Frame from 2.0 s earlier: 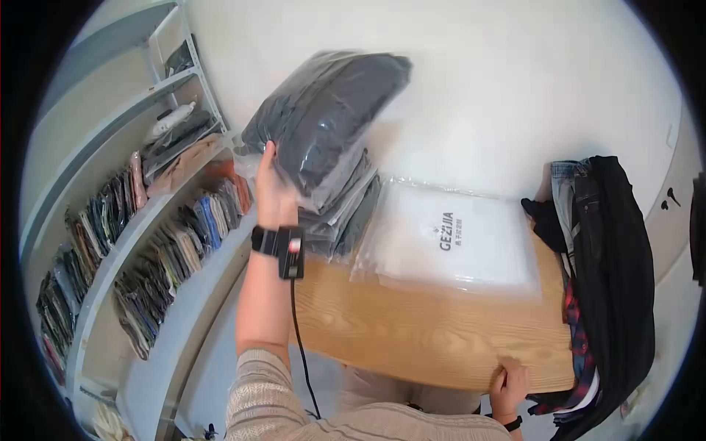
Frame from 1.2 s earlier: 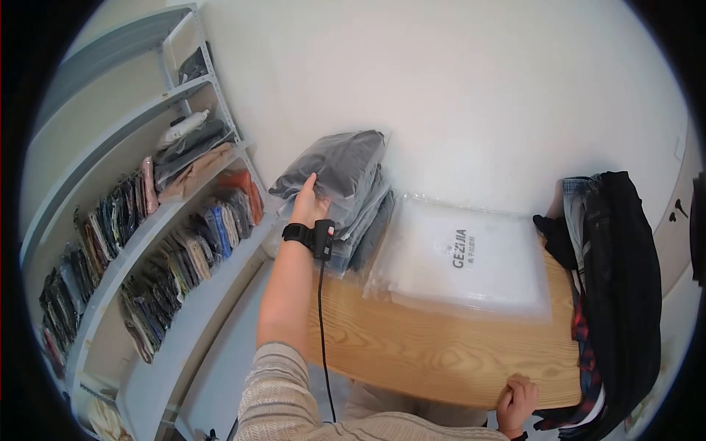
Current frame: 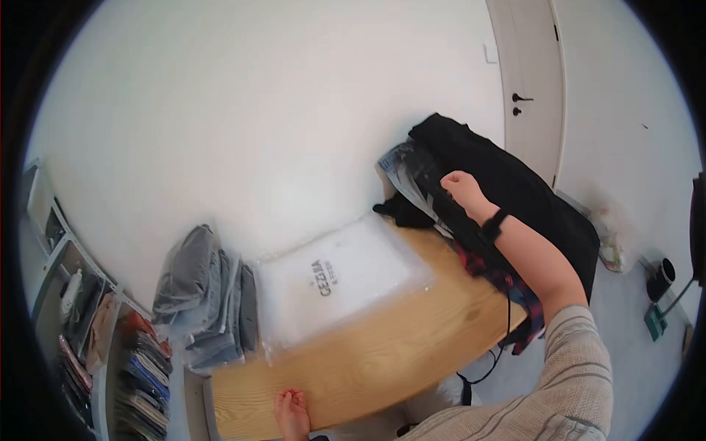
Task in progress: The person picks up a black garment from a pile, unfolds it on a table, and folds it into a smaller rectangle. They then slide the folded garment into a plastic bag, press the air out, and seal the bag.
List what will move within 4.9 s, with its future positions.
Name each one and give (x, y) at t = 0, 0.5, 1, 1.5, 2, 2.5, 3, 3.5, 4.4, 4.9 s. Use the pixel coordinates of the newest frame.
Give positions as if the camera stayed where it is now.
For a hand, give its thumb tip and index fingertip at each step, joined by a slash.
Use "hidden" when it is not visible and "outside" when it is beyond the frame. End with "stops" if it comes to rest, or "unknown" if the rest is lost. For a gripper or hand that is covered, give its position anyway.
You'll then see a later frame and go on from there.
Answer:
black trousers: (518, 196) (519, 199) (506, 209) (429, 361) (382, 387) (375, 416) (431, 376) (522, 287) (500, 275) (554, 254)
left hand: (285, 394)/(286, 390) (293, 394)/(292, 390) (289, 392)/(290, 388) (286, 393)/(310, 380) (308, 417)/(302, 415) (315, 429)/(318, 424) (358, 408)/(356, 395) (419, 359)/(413, 340) (466, 314)/(441, 227) (493, 325)/(492, 282)
right hand: (442, 183)/(441, 182) (460, 153)/(461, 154) (420, 138)/(418, 141) (335, 400)/(337, 403) (346, 412)/(349, 414) (373, 378)/(361, 356) (481, 305)/(482, 290) (630, 161)/(623, 120) (573, 160)/(560, 135) (641, 133)/(626, 98)

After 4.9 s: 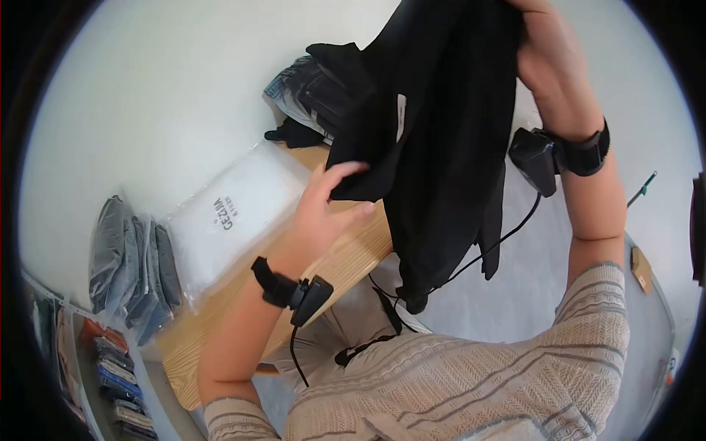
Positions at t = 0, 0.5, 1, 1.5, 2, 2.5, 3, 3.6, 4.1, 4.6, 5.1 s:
black trousers: (441, 143) (440, 200) (473, 208) (468, 201) (476, 197) (517, 323) (454, 279) (388, 233) (398, 239) (360, 256) (324, 325)
left hand: (366, 209)/(355, 165) (346, 142)/(343, 137) (379, 134)/(393, 129) (358, 117)/(373, 105) (379, 164)/(362, 139) (419, 349)/(408, 354) (397, 259)/(408, 257) (330, 177)/(344, 137) (386, 183)/(369, 170) (355, 211)/(350, 184) (214, 341)/(212, 326)
right hand: outside (567, 134)/(563, 122) (590, 144)/(608, 144) (590, 167)/(601, 148) (591, 177)/(617, 168) (589, 230)/(584, 227) (416, 223)/(410, 202) (392, 170)/(381, 156) (407, 173)/(405, 136) (411, 272)/(397, 238) (401, 303)/(385, 288)

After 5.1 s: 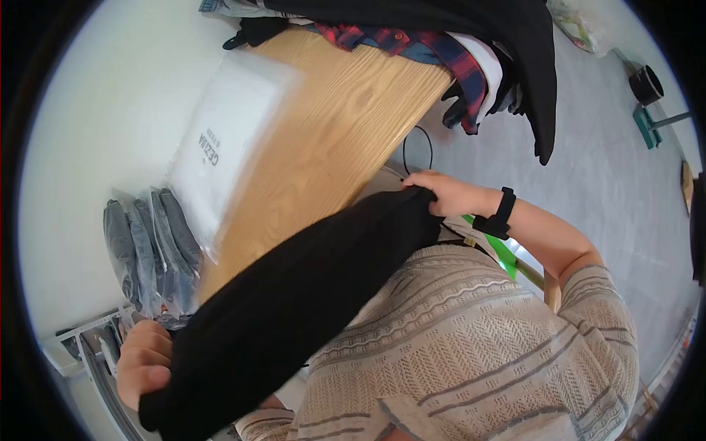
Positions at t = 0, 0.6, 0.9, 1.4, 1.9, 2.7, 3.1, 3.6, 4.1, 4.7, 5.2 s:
black trousers: (303, 292) (296, 270) (311, 282) (293, 294) (303, 337) (212, 359) (254, 249) (267, 233) (241, 211) (273, 163) (260, 160)
left hand: (167, 391)/(163, 371) (133, 352)/(122, 324) (130, 380)/(148, 350) (155, 395)/(157, 377) outside/(118, 435) (177, 391)/(178, 388) (197, 325)/(196, 327) (197, 314)/(196, 318) (202, 321)/(193, 314) (233, 312)/(232, 306) (231, 314)/(233, 307)
right hand: (430, 206)/(405, 190) (423, 202)/(412, 184) (422, 188)/(415, 184) (441, 171)/(435, 168) (440, 224)/(426, 210) outside (295, 24)/(306, 13) (316, 34)/(330, 24) outside outside outside

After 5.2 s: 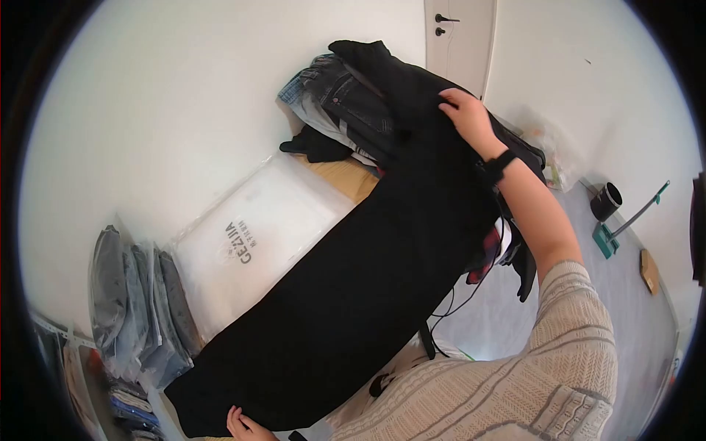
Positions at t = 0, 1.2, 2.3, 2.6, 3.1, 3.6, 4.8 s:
black trousers: (353, 289) (420, 252) (440, 226) (430, 231) (420, 250) (394, 264) (421, 253)
left hand: (240, 415)/(240, 408) (399, 247)/(400, 224) (411, 242)/(403, 213) (417, 258)/(399, 223) (412, 256)/(400, 222) (364, 286)/(363, 262) (327, 232)/(347, 217)
right hand: (440, 106)/(441, 93) (443, 304)/(435, 295) (520, 174)/(520, 155) (517, 160)/(520, 138) (542, 154)/(542, 141) (456, 307)/(448, 304) (497, 264)/(514, 249)

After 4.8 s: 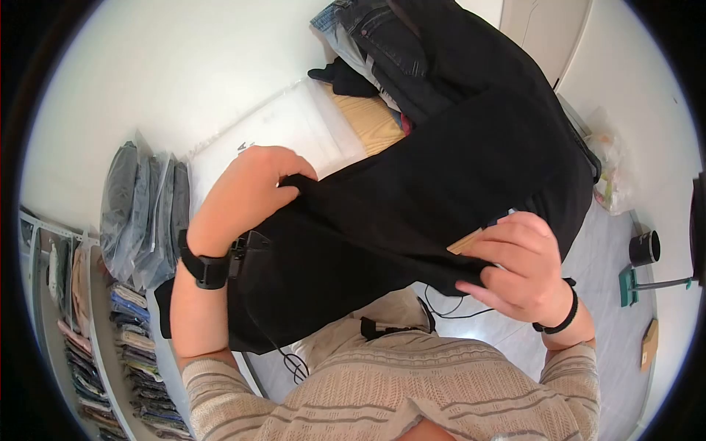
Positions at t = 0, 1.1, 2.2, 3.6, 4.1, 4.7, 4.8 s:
black trousers: (370, 237) (415, 217) (439, 203) (388, 243) (363, 243) (331, 249) (318, 257)
left hand: (282, 181)/(307, 168) (464, 86)/(464, 90) (478, 120)/(490, 104) (230, 220)/(226, 207) (223, 290)/(218, 266) (220, 286)/(217, 265) (213, 280)/(210, 263)
right hand: (466, 288)/(495, 280) (535, 192)/(546, 194) (546, 190)/(563, 192) (558, 197)/(571, 191) (484, 96)/(474, 85) (495, 106)/(493, 97) (503, 116)/(494, 100)

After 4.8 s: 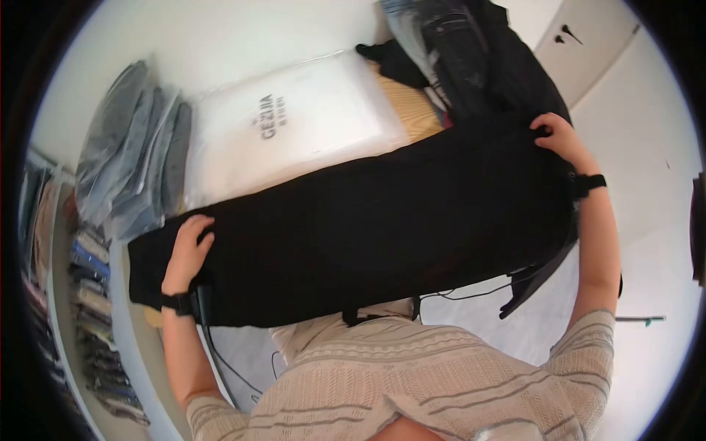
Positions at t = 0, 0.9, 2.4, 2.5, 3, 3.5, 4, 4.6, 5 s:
black trousers: (359, 229) (364, 228) (405, 214) (402, 216) (360, 224) (303, 242) (281, 249) (285, 248) (317, 234)
left hand: (209, 239)/(209, 219) (189, 213)/(185, 209) (222, 280)/(208, 260) (222, 280)/(208, 260) (225, 281)/(210, 258) (226, 284)/(210, 260) (165, 291)/(151, 277) (178, 256)/(175, 233) (222, 213)/(222, 205)
right hand: (539, 143)/(535, 128) (540, 108)/(538, 102) (570, 197)/(579, 205) (568, 204)/(577, 208) (497, 129)/(491, 111) (502, 111)/(510, 107) (501, 104)/(509, 102) (366, 173)/(362, 158) (409, 150)/(410, 146)

